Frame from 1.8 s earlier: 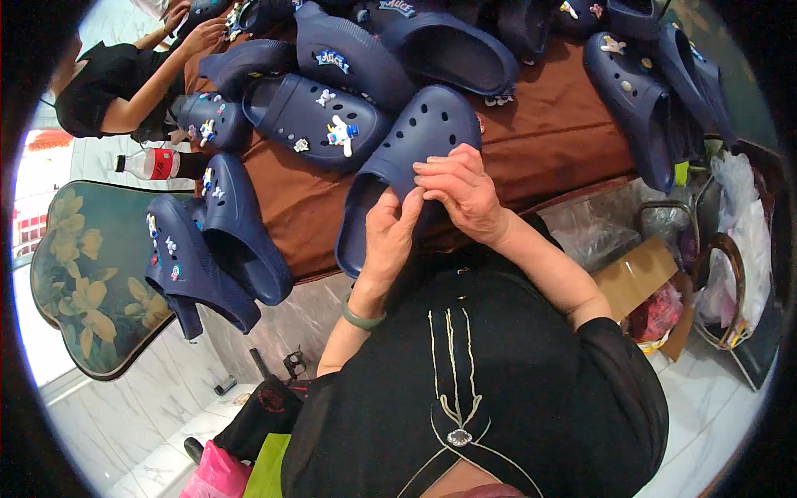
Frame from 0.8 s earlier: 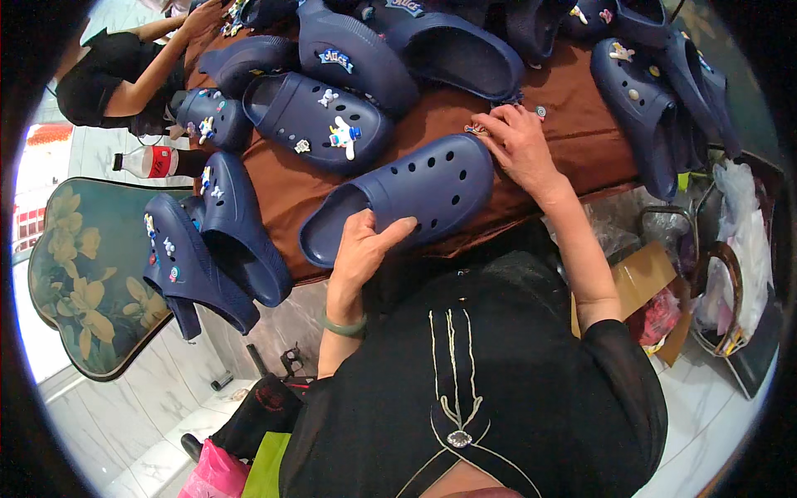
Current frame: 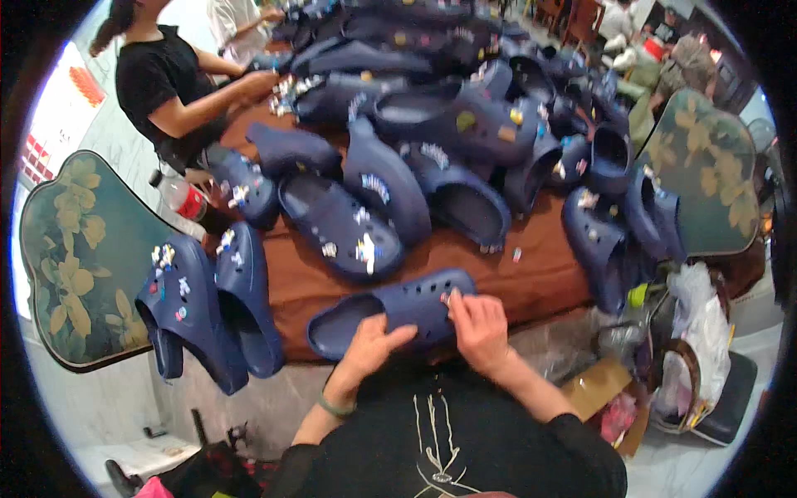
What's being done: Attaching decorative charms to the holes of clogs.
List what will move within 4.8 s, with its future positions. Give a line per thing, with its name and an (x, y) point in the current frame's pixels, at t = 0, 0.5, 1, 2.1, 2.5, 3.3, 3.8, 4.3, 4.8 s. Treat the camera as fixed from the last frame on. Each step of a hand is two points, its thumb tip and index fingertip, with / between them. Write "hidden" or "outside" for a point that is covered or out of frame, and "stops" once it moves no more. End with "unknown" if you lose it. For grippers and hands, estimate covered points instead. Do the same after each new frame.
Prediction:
red baseball charm: (447, 299) (446, 293) (444, 295) (448, 292) (448, 291) (450, 286) (451, 283) (448, 284) (439, 269)
left hand: (410, 331)/(411, 317) (421, 329)/(422, 318) (419, 328)/(422, 318) (421, 330)/(424, 319) (420, 329)/(421, 316) (417, 322)/(418, 311) (417, 324)/(419, 311) (414, 321)/(412, 313) (400, 295)/(417, 299)
right hand: (454, 314)/(456, 292) (453, 310)/(458, 284) (450, 311)/(458, 290) (450, 289)/(465, 256) (451, 284)/(461, 256) (441, 276)/(446, 265) (493, 251)/(498, 235) (499, 265)/(501, 254) (457, 304)/(455, 290)

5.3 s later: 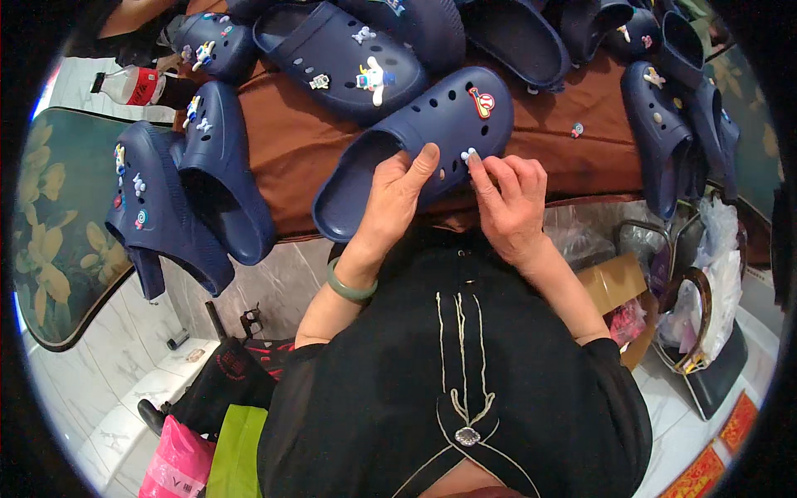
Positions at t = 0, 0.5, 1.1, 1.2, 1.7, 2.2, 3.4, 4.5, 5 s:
navy clog with baseball charm: (416, 144) (422, 146) (413, 148) (412, 150) (411, 148) (411, 147) (416, 144) (424, 168) (418, 169)
red baseball charm: (482, 102) (482, 105) (483, 104) (483, 105) (484, 103) (484, 99) (482, 105) (510, 141) hidden
small pale bunny charm: (470, 156) (467, 161) (469, 160) (468, 159) (471, 159) (471, 159) hidden (480, 194) (482, 187)
round teal and pink charm: (578, 129) (578, 129) (501, 175) (464, 194) (442, 179) hidden hidden (452, 210) hidden
small pale oval charm: hidden hidden hidden hidden hidden hidden hidden (533, 128) (445, 130)
left hand: (428, 142)/(445, 164) (430, 149)/(439, 161) (425, 139)/(445, 160) (422, 132)/(442, 158) (428, 149)/(426, 180) (436, 161)/(430, 185) (457, 188)/(443, 155) (459, 207)/(451, 178) (462, 206)/(455, 176)
right hand: (482, 185)/(474, 159) (498, 176)/(494, 148) (492, 179)/(497, 161) (461, 195)/(464, 175) (445, 178)/(457, 150) (445, 183)/(465, 154) (446, 179)/(452, 170) (535, 136)/(538, 124) (453, 131)/(454, 120)

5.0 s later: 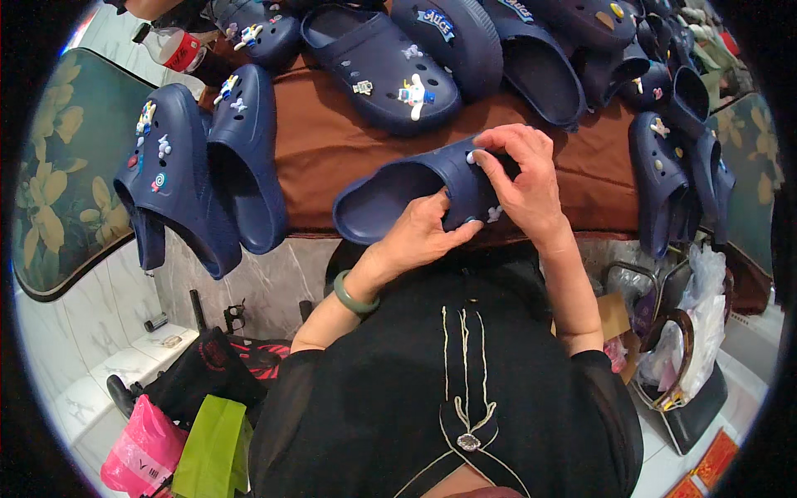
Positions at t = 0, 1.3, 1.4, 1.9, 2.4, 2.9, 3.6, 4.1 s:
navy clog with baseball charm: (438, 189) (435, 187) (436, 185) (434, 196) (465, 181) (465, 177) (444, 183) (438, 187)
small pale oval charm: (472, 157) (461, 153) (462, 151) (456, 149) (451, 147) (455, 148) (462, 146) (465, 149)
small gray charm: hidden hidden hidden hidden hidden (589, 126) (495, 145) hidden
left hand: (474, 228)/(470, 201) (473, 198)/(479, 172) (473, 196)/(478, 170) (473, 196)/(479, 172) (457, 194)/(460, 160) (462, 198)/(464, 161) (470, 198)/(474, 160) (476, 200)/(480, 159)
right hand: (479, 159)/(482, 148) (475, 175)/(471, 149) (473, 173)/(471, 148) (470, 183)/(469, 168) (591, 148)/(593, 145) (584, 124)/(593, 119) (497, 143)/(502, 134) (502, 158)/(500, 148)

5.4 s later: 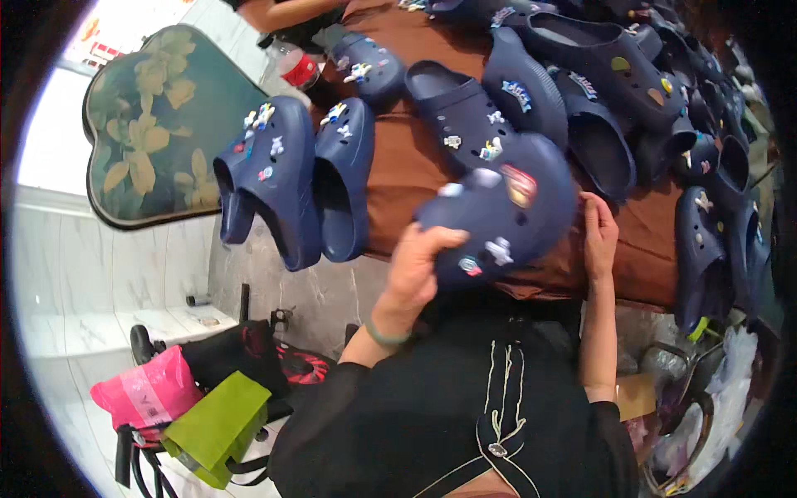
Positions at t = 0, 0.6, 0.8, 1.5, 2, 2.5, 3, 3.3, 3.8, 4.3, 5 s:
navy clog with baseball charm: (488, 214) (383, 164) (390, 159) stops
navy clog with white character charms: (461, 115) (461, 115) (461, 115) (457, 109) (457, 104) (479, 101) (526, 220) (542, 238) (543, 233) (543, 234) (545, 255)
red baseball charm: (519, 186) (373, 110) (380, 110) (393, 104) stops
small pale bunny charm: (499, 250) (400, 139) (408, 138) (419, 132) stops
round teal and pink charm: (470, 265) (401, 161) (406, 159) (417, 148) stops
small pale oval charm: (451, 189) (356, 127) (364, 125) (377, 116) stops
large white and blue character charm: (492, 149) (492, 149) (492, 149) (480, 144) (475, 138) (545, 200) (585, 243) (593, 247) (590, 233) (603, 205) (601, 198)
small white bunny charm: (496, 118) (496, 118) (496, 118) (483, 108) (478, 101) (549, 142) (562, 205) (570, 217) (573, 207) (570, 210) (571, 237)
squarish white charm: (452, 142) (452, 142) (452, 142) (438, 128) (434, 122) (478, 180) (550, 262) (568, 273) (576, 263) (575, 268) (566, 292)
navy clog with blue lettered side logo: (526, 87) (526, 87) (526, 87) (526, 87) (526, 87) (526, 87) (526, 87) (526, 87) (526, 87) (526, 87) (511, 105)
navy clog with blue lettered logo: (596, 134) (596, 134) (596, 134) (596, 134) (596, 134) (596, 134) (596, 134) (596, 134) (596, 134) (596, 134) (574, 123)
left hand: (469, 237)/(478, 205) (383, 157)/(386, 141) (407, 180)/(396, 156) (430, 202)/(397, 176) (432, 196)/(398, 170) (420, 185)/(407, 170) (515, 235)/(515, 231) (539, 234)/(535, 237) (548, 224)/(556, 224) (548, 228)/(554, 227) (544, 257)/(549, 255)
right hand: (590, 200)/(580, 191) (575, 202)/(573, 192) (574, 200)/(575, 190) (496, 156)/(501, 149) (489, 140)/(488, 137) (571, 195)/(565, 164) (602, 223)/(593, 209) (607, 216)/(595, 207) (583, 246)/(592, 209) (603, 212)/(609, 206) (583, 169)/(597, 161)

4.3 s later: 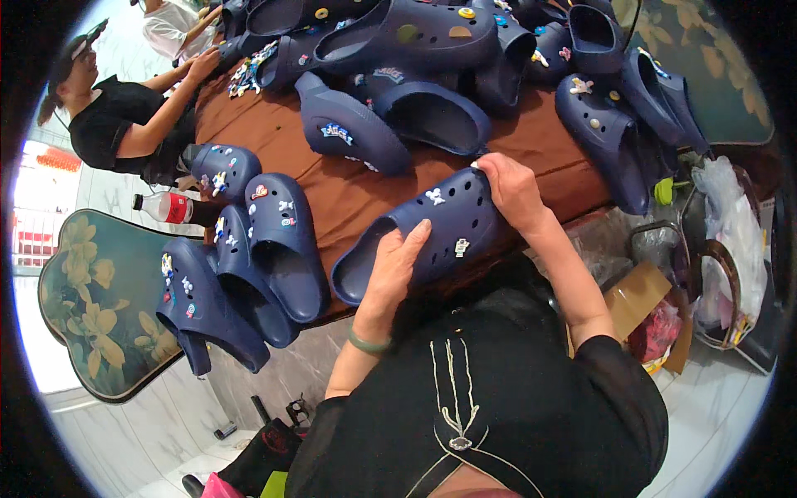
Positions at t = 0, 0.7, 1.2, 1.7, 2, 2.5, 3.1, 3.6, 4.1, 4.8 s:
navy clog with white character charms: (420, 234) (438, 249) (435, 244) (402, 231) (390, 252) (391, 254) (393, 230) (400, 210) (387, 243) (388, 236)
large white and blue character charm: (477, 164) (476, 158) (475, 154) (477, 146) (475, 153) (475, 153) (475, 153) (475, 153) (475, 153) (478, 144)
small white bunny charm: (435, 195) (454, 217) (447, 216) (429, 191) (444, 179) (468, 159) (496, 138) stops
squarish white charm: (462, 248) (470, 271) (466, 269) (450, 243) (450, 254) (452, 256) (447, 235) (452, 228) hidden hidden
navy clog with blue lettered side logo: (350, 127) (344, 135) (330, 143) stops
navy clog with blue lettered logo: (427, 111) (401, 114) (384, 127) stops
left hand: (426, 223)/(436, 216) (439, 250)/(448, 242) (429, 247)/(438, 238) (423, 223)/(429, 208) (433, 232)/(438, 211) (432, 229)/(446, 227) (408, 211)/(428, 203) (402, 205)/(426, 205) (425, 211)/(444, 208) (427, 213)/(442, 205)
right hand: (480, 171)/(482, 162) (438, 146)/(452, 128) (522, 139)/(522, 131) (470, 161)/(465, 140) (432, 206)/(424, 194) (479, 154)/(470, 150) (455, 239)/(447, 213) (451, 243)/(456, 228) (510, 169)/(516, 159) (493, 159)/(483, 141)

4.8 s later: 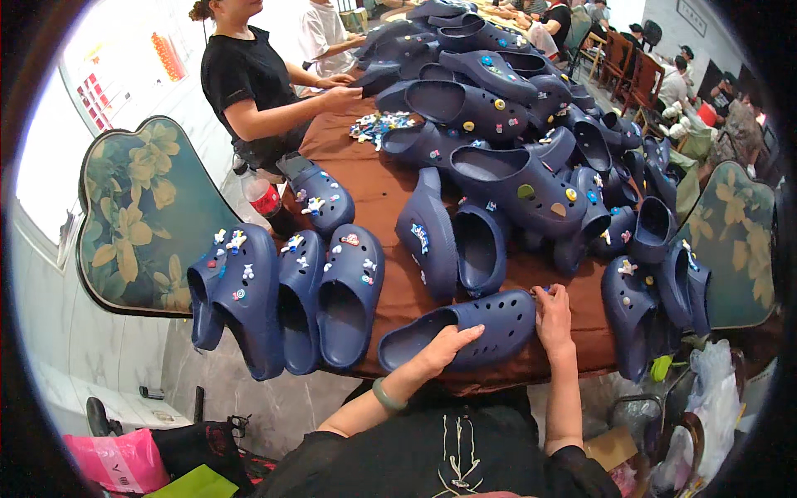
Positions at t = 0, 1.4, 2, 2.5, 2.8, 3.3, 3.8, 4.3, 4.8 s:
large white and blue character charm: (540, 291) (521, 312) (518, 311) (514, 317) (516, 312) (514, 316) (523, 316) (526, 316) (519, 314)
squarish white charm: hidden hidden hidden hidden hidden hidden (562, 297) (560, 293) (505, 340)
right hand: (539, 305)/(538, 287) (526, 321)/(523, 302) (528, 319)/(522, 296) (525, 323)/(523, 313) (527, 317)/(519, 286) (523, 323)/(512, 293) (524, 329)/(527, 314) (561, 298)/(564, 289) (503, 346)/(510, 339)

